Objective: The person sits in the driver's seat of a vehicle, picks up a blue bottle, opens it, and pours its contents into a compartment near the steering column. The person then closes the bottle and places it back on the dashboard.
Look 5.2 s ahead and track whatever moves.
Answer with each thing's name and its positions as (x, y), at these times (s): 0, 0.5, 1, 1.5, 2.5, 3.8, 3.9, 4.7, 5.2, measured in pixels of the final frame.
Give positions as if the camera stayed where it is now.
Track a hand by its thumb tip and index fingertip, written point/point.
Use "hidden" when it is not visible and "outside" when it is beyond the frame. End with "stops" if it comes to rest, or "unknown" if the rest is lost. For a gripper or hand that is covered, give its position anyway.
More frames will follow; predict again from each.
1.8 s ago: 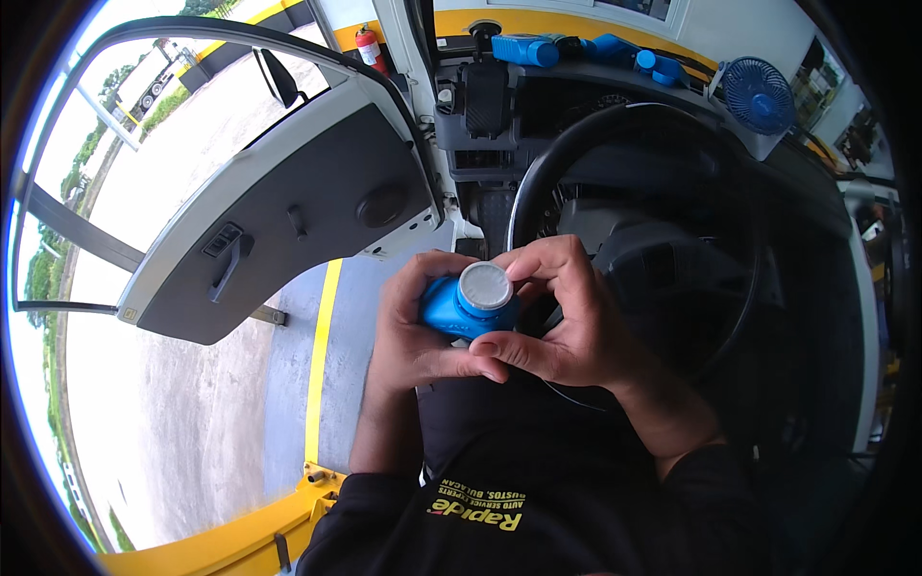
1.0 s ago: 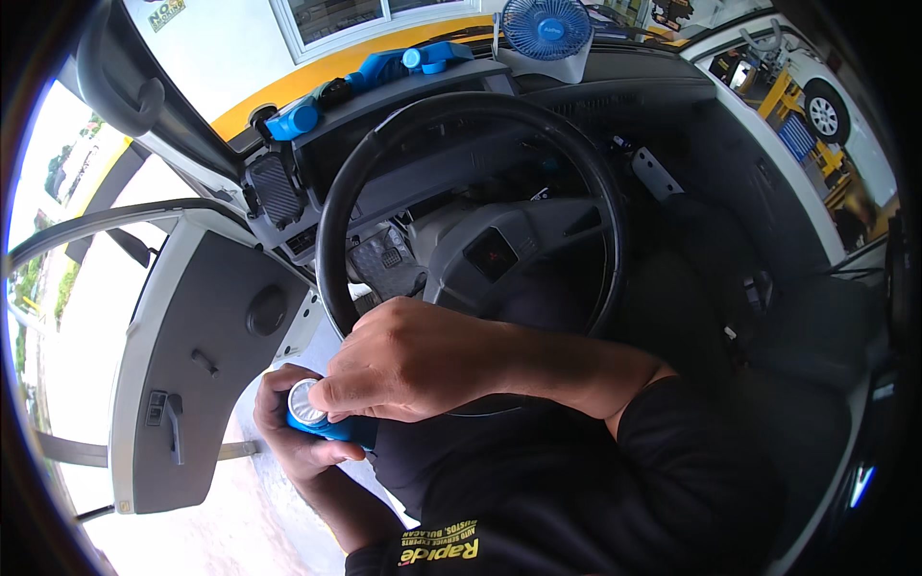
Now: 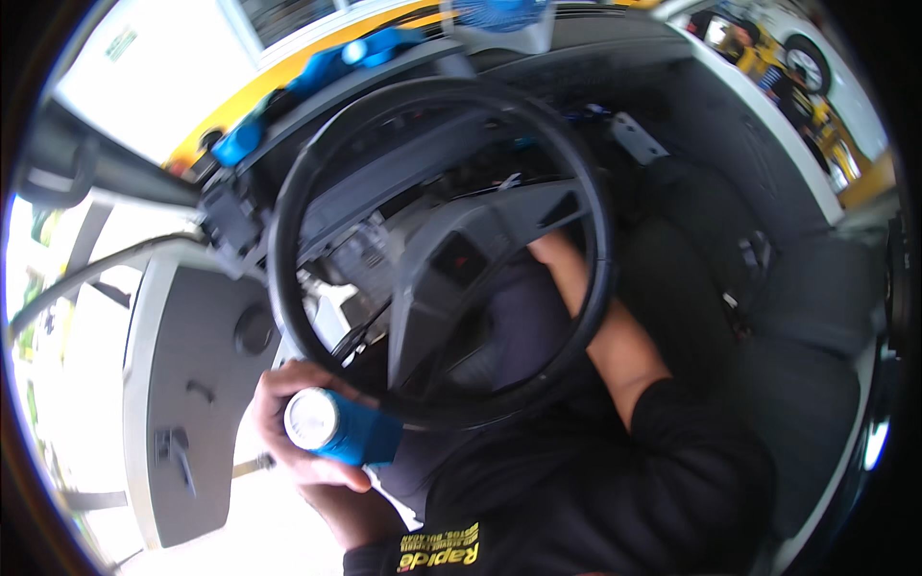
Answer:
small blue bottle with foil seal: (340, 426) (368, 404) (379, 400) (383, 387) (440, 395) (285, 357) (278, 358) (287, 362) (335, 368)
bunch of metal keys: (509, 181) (500, 185) (505, 184) (510, 202) (544, 348) (469, 194) (468, 192) hidden hidden
left hand: (369, 494)/(311, 377) (386, 462)/(342, 352) (408, 459)/(358, 359) (419, 451)/(366, 353) (492, 448)/(431, 365) (266, 376)/(235, 326) (263, 373)/(232, 321) (271, 376)/(251, 324) (336, 393)/(277, 329)
right hand: (515, 185)/(511, 179) (477, 184)/(474, 177) (491, 193)/(488, 183) (567, 223)/(562, 216) (531, 391)/(544, 365) (470, 207)/(462, 201) (461, 209)/(457, 204) (456, 216)/(446, 204) (475, 219)/(470, 202)

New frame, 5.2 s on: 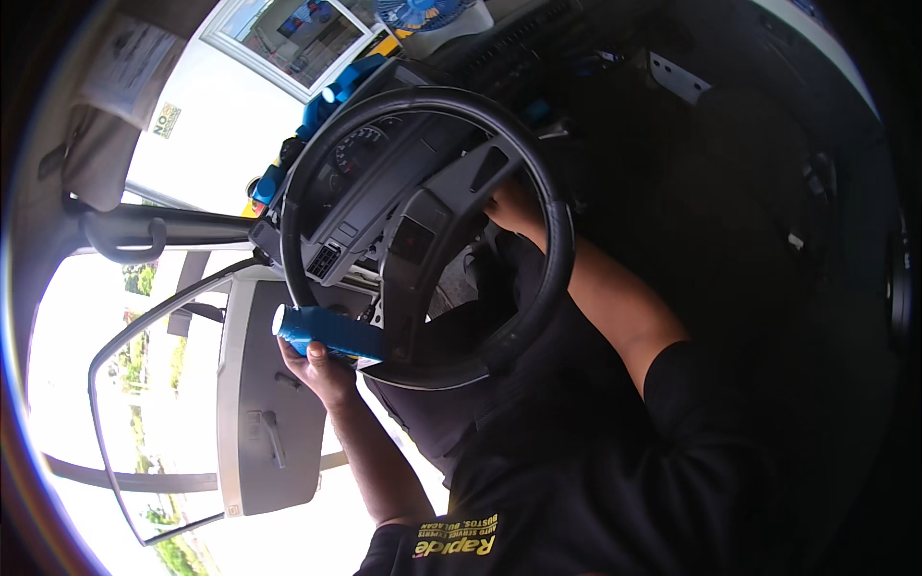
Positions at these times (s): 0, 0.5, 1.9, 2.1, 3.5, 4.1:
small blue bottle with foil seal: (329, 334) (331, 348) (322, 351) (310, 356) (321, 323) (364, 363)
left hand: (314, 348)/(295, 311) (333, 378)/(317, 325) (336, 386)/(318, 327) (330, 390)/(303, 336) (378, 344)/(318, 299) (419, 404)/(375, 342)
right hand: (476, 199)/(467, 185) (466, 202)/(461, 189) (516, 195)/(512, 177) (584, 154)/(589, 147) (329, 319)/(301, 311) (382, 364)/(388, 348)

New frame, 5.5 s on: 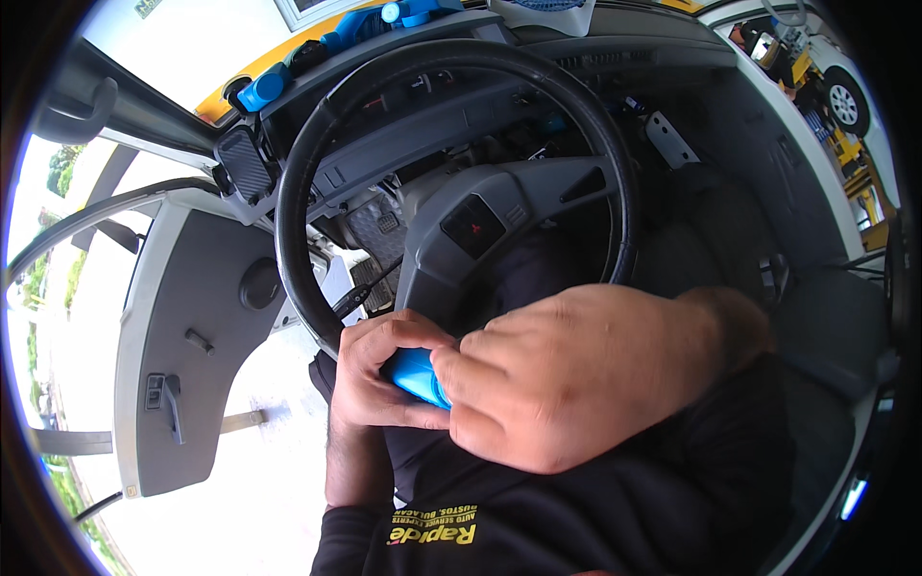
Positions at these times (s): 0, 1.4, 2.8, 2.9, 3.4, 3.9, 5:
small blue bottle with foil seal: (419, 376) (413, 361) (324, 386) (310, 394) (225, 335) (209, 218) (224, 187)
left hand: (465, 430)/(441, 346) (444, 420)/(391, 315) (346, 426)/(285, 368) (342, 428)/(280, 373) (245, 345)/(210, 321) (220, 227)/(201, 210) (226, 201)/(213, 178)
right hand: (497, 416)/(503, 392) (465, 372)/(470, 345) (600, 245)/(598, 241) (606, 240)/(604, 235) (681, 97)/(656, 96) (622, 70)/(615, 115) (625, 72)/(618, 115)

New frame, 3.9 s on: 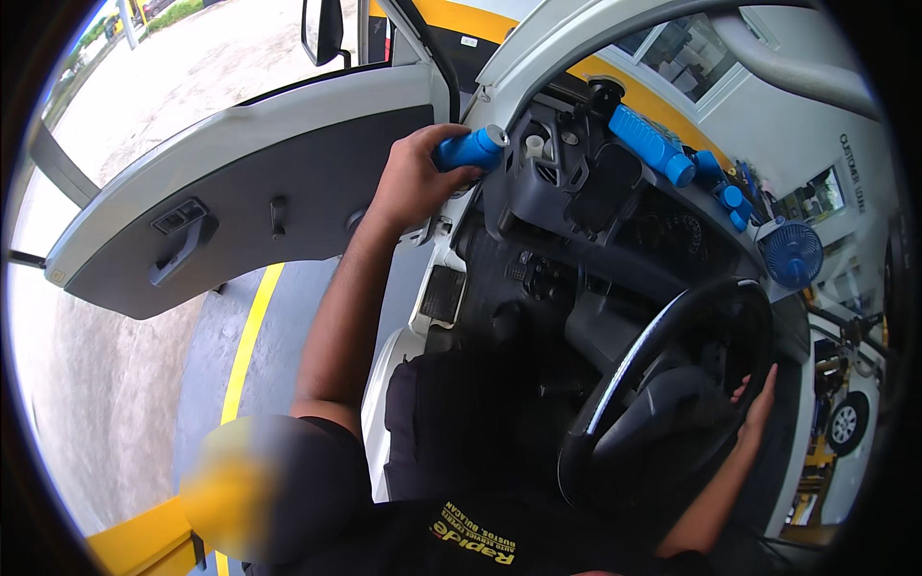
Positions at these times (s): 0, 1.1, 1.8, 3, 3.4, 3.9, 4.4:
small blue bottle with foil seal: (470, 150) (498, 135) (506, 132) stops
left hand: (475, 174)/(468, 132) (486, 149)/(495, 114) (486, 146)/(500, 112) (485, 144)/(501, 114) stops

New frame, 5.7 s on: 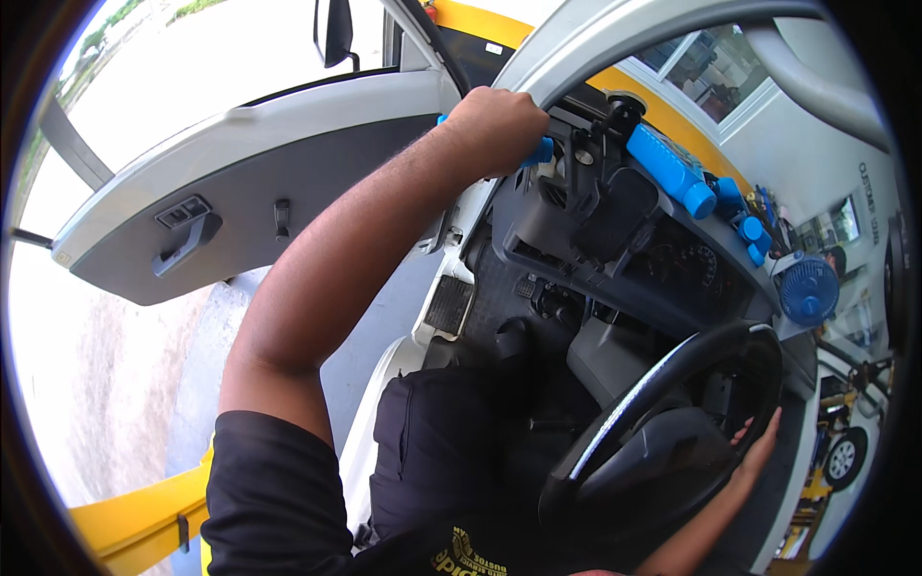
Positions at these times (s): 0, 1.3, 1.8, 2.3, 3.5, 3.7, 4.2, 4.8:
small blue bottle with foil seal: (504, 140) (464, 126) (463, 121) (465, 119) stops
left hand: (497, 151)/(511, 140) (513, 151)/(528, 140) (516, 149)/(527, 141) (525, 145)/(532, 138) (525, 144)/(532, 139) (526, 145)/(534, 139) (518, 151)/(533, 138) (515, 148)/(530, 131)

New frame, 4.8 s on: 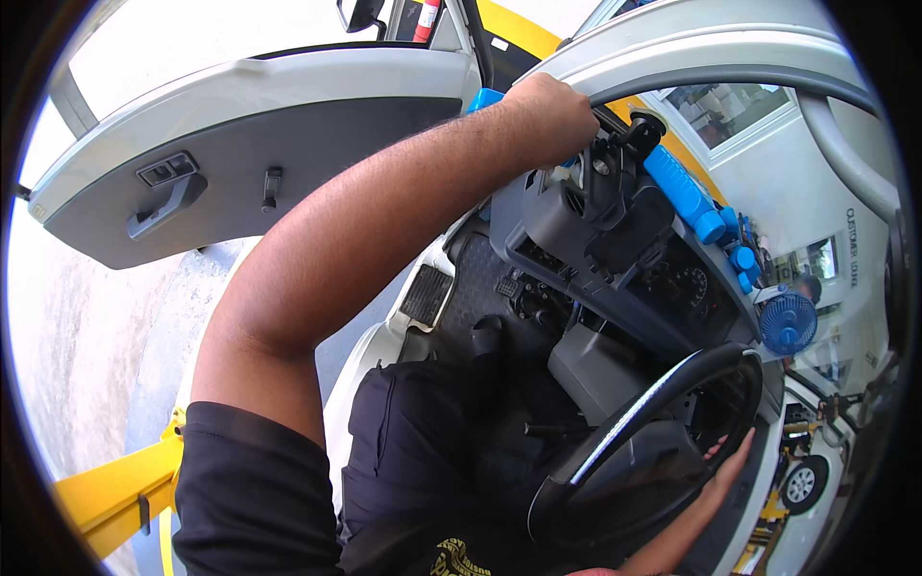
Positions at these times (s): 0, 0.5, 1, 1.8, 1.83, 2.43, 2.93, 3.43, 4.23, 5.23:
left hand: (536, 147)/(553, 133) (544, 145)/(553, 139) (548, 145)/(558, 136) (552, 149)/(560, 142) (552, 148)/(561, 141) (554, 149)/(563, 142) (557, 149)/(564, 145) (553, 146)/(560, 141) (538, 146)/(554, 136) (534, 147)/(548, 140)

